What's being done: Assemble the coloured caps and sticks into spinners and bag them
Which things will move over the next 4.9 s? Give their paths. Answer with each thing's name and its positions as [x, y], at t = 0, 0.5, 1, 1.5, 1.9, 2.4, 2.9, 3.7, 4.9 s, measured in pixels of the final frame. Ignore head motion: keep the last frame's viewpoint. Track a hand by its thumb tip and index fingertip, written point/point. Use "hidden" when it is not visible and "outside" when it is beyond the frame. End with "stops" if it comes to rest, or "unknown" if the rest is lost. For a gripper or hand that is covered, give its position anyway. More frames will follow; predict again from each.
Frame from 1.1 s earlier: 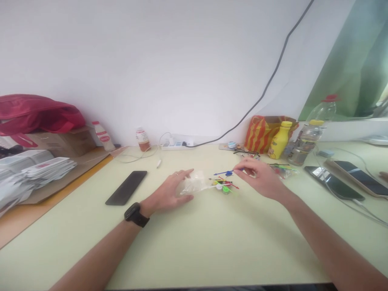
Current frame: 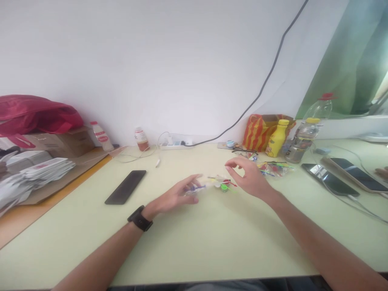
small clear plastic bag: [200, 187] [196, 175] [192, 179] [196, 176] [197, 181] [207, 190] [205, 186] [196, 171] [193, 178]
blue spinner: [195, 190] [188, 184] [186, 186] [189, 182] [191, 186] [199, 193] [198, 191] [194, 186] [193, 184]
white spinner: [217, 185] [217, 185] [217, 185] [220, 182] [223, 169] [212, 184] [207, 185] [196, 180] [195, 183]
green spinner: [224, 188] [224, 188] [224, 188] [224, 188] [224, 188] [224, 188] [223, 188] [222, 188] [203, 160]
left hand: [199, 199]/[204, 176] [190, 183]/[197, 172] [187, 179]/[195, 168] [189, 185]/[195, 170] [193, 193]/[200, 173] [206, 206]/[209, 178] [204, 198]/[208, 176] [195, 178]/[200, 178] [202, 189]/[197, 186]
right hand: [228, 169]/[226, 171] [223, 186]/[225, 187] [226, 186]/[224, 188] [227, 177]/[225, 181] [235, 165]/[235, 163] [224, 178]/[224, 180] [221, 184]/[217, 180] [224, 189]/[218, 190] [204, 151]/[205, 157]

